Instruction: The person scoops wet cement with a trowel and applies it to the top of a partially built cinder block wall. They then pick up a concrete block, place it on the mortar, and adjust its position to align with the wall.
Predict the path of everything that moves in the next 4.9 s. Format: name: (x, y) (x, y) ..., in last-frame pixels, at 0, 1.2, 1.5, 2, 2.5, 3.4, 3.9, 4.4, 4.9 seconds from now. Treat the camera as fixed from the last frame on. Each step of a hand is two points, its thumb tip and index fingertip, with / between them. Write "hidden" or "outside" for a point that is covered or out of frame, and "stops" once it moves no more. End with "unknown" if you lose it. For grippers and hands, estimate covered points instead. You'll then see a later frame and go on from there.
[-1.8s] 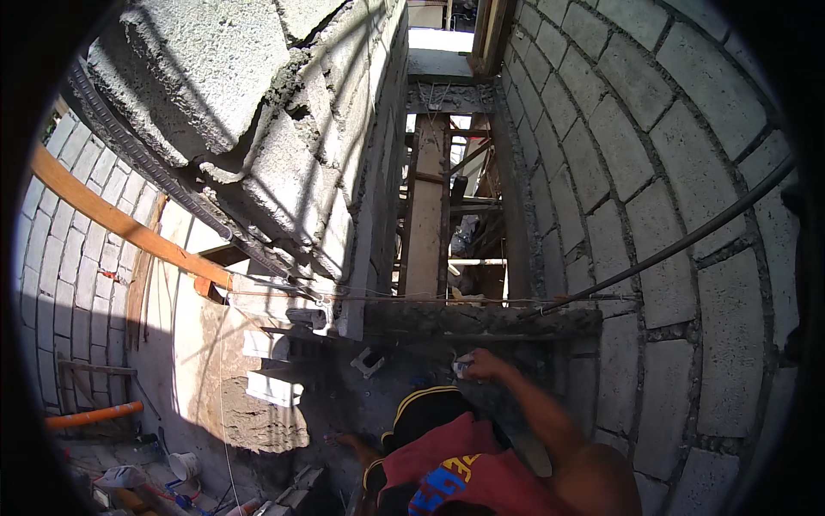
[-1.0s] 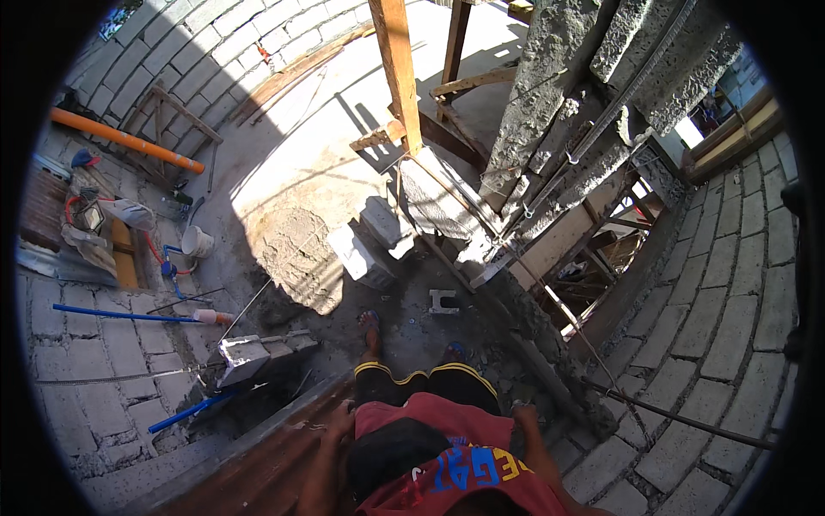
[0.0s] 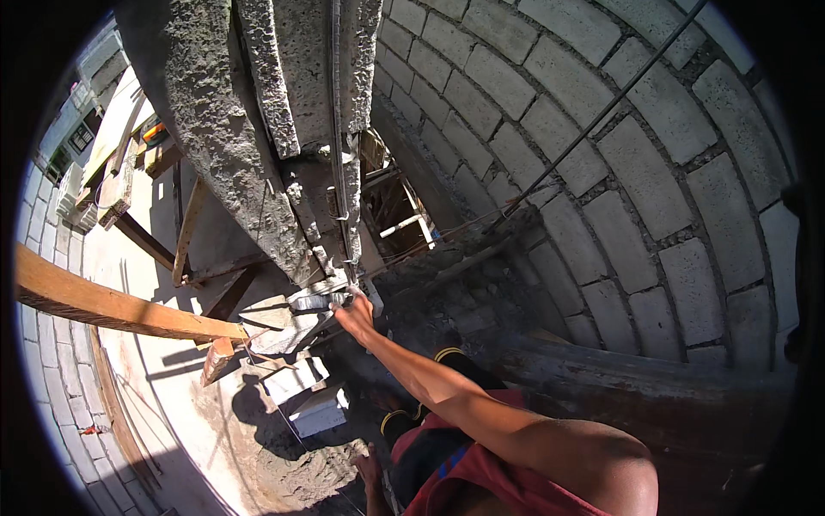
gray three-hole concrete block: (318, 412) (318, 412) (318, 412) (318, 412) (321, 410) (419, 375) (544, 281) (575, 237) (569, 230)
small whitish concrete chip: (340, 301) (496, 311) (522, 311) hidden hidden hidden hidden hidden hidden
left hand: (368, 444)/(366, 459) (397, 407)/(388, 413) (377, 426)/(373, 428) (394, 463)/(371, 461) (388, 479)/(356, 476) (381, 439)/(383, 437) (460, 306)/(476, 309) (506, 261)/(524, 268) (498, 251)/(514, 261)
right hand: (338, 306)/(350, 290) (515, 393)/(519, 393) (515, 326)/(519, 314) (393, 410)/(398, 405) (346, 426)/(355, 422) (405, 397)/(414, 396) (518, 309)/(527, 306) (542, 267)/(546, 264) (533, 256)/(539, 254)

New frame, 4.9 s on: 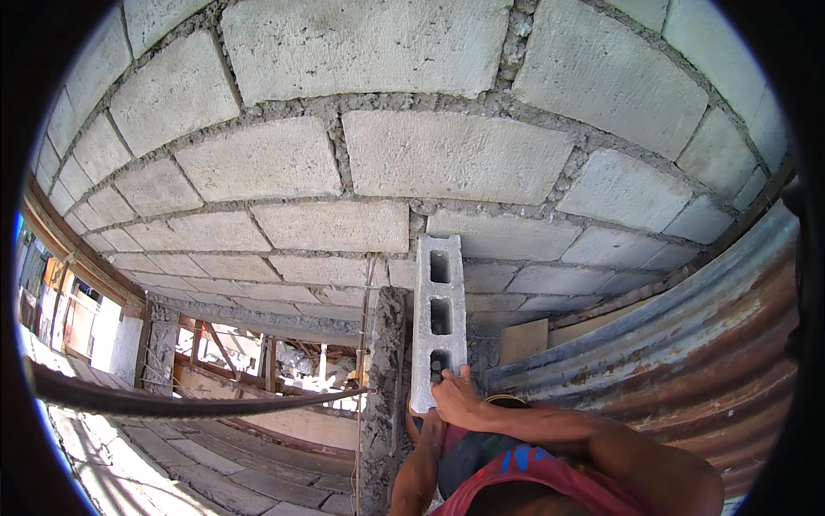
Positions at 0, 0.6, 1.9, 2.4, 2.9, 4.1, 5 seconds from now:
gray three-hole concrete block: (440, 322) (447, 350) (498, 467) (510, 469) (505, 468) (467, 492) (464, 484)
left hand: (406, 404)/(428, 387) (430, 412)/(449, 402) (500, 478)/(487, 474) (512, 473)/(488, 467) (505, 472)/(483, 469) outside outside
right hand: (439, 406)/(441, 394) (470, 403)/(470, 384) (526, 453)/(517, 446) (531, 451)/(525, 453) (513, 469)/(510, 464) (480, 498)/(478, 481) outside/(481, 512)

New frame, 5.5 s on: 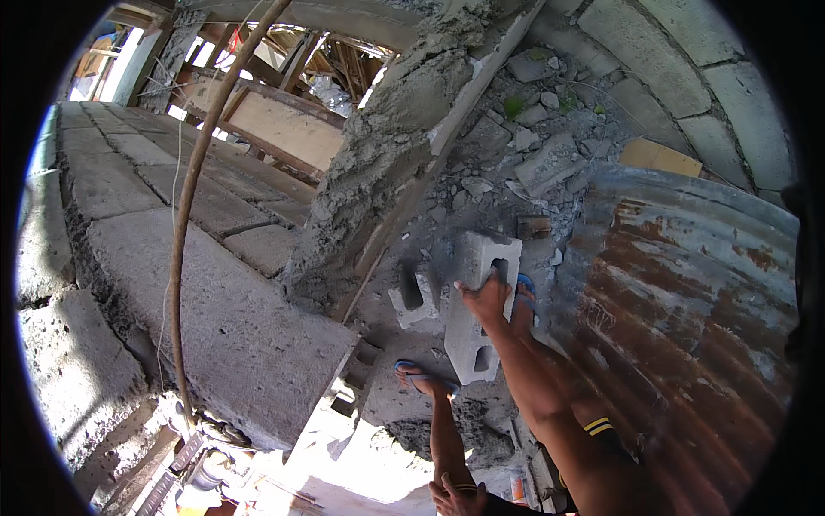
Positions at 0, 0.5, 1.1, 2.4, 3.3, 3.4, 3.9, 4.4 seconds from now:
gray three-hole concrete block: (481, 306) (488, 313) (485, 285) (485, 263) (485, 263) (485, 263) hidden hidden
gray three-hole concrete block: (346, 383) (346, 383) hidden (396, 402) (607, 381) (656, 358) (705, 351) (801, 297)
left hand: (481, 487)/(443, 475) (474, 482)/(434, 470) (474, 472)/(433, 463) (360, 457)/(374, 443) outside/(590, 496) outside/(642, 481) unknown
right hand: (465, 290)/(495, 268) (480, 311)/(506, 291) (479, 246)/(492, 236) (360, 418)/(380, 400) (718, 442)/(697, 418) (762, 434)/(746, 408) unknown

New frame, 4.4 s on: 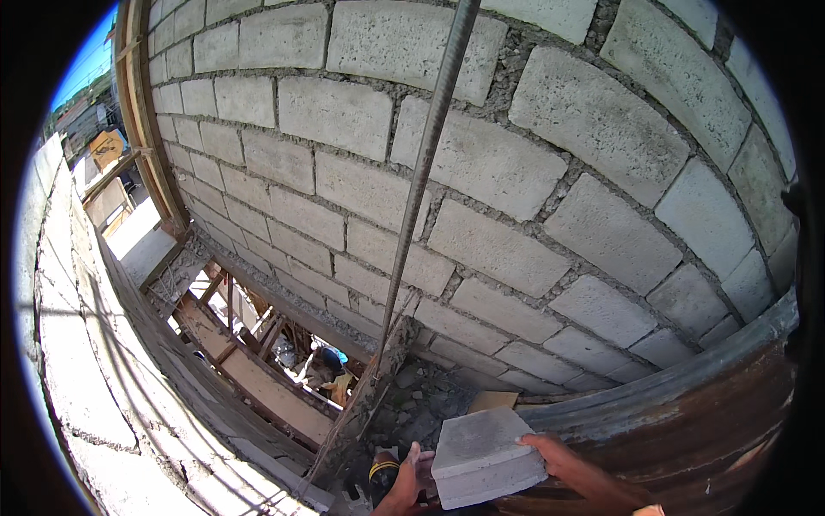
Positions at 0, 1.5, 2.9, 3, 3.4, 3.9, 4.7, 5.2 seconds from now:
gray three-hole concrete block: (487, 457) hidden hidden hidden hidden (478, 82) (459, 291) (433, 310)

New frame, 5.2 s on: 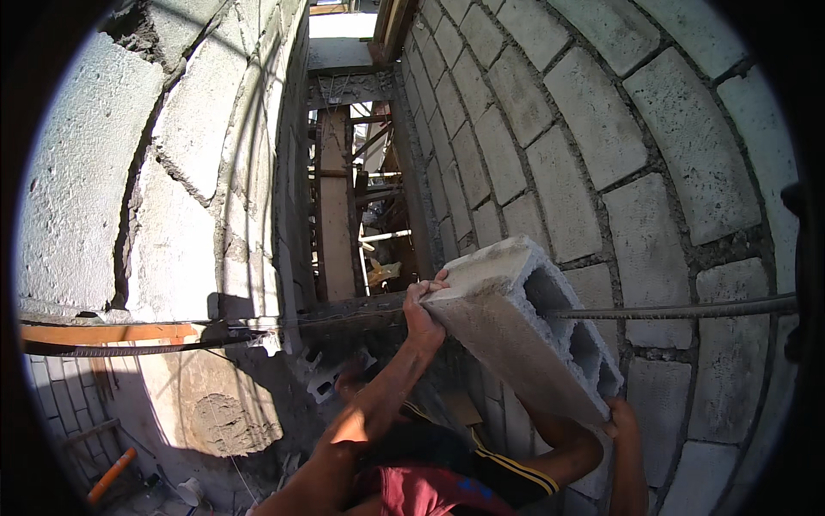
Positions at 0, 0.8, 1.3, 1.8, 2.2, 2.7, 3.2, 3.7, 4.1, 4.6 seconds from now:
gray three-hole concrete block: (528, 329) (499, 315) (481, 320) (477, 322) (473, 323) (472, 329) (467, 329) (461, 327) (460, 321) (454, 317)
left hand: (420, 281)/(437, 286) (425, 317)/(426, 314) (417, 335)/(410, 335) (411, 347)/(408, 343) (411, 348)/(413, 342) (403, 345)/(406, 339) (403, 340)/(402, 333) (403, 338)/(398, 333) (402, 332)/(397, 326) (401, 329)/(400, 326)
right hand: (606, 395)/(596, 385) (578, 342)/(584, 335) (548, 313)/(549, 301) (537, 308)/(537, 297) (534, 307)/(532, 297) (532, 320)/(530, 311) (525, 324)/(525, 314) (519, 318)/(517, 309) (513, 317)/(511, 308) (508, 314)/(506, 306)

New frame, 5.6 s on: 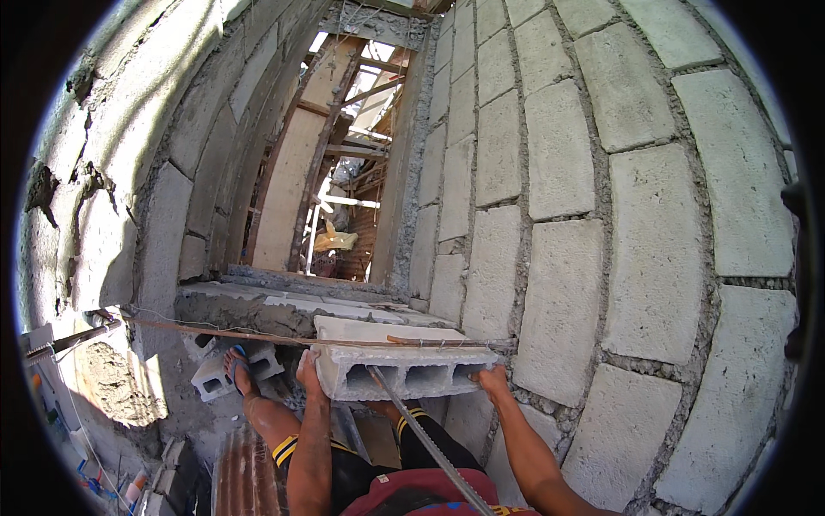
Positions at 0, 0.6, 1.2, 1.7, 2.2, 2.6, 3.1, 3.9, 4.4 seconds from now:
gray three-hole concrete block: (402, 360) (401, 360) (395, 355) (391, 356) (402, 356) (403, 353) (402, 353) (376, 371) (399, 345)
left hand: (313, 351)/(317, 351) (311, 349)/(315, 346) (314, 348)/(318, 346) (316, 349)/(319, 346) (320, 366)/(314, 357) (346, 373)/(325, 351) (339, 370)/(327, 360) (350, 368)/(321, 351) (415, 356)/(383, 366)
right hand: (473, 376)/(477, 364) (473, 373)/(476, 366) (463, 364)/(453, 342) (457, 362)/(453, 342) (465, 374)/(482, 366) (467, 367)/(482, 366) (469, 371)/(483, 371) (418, 345)/(415, 327) (431, 315)/(430, 312)

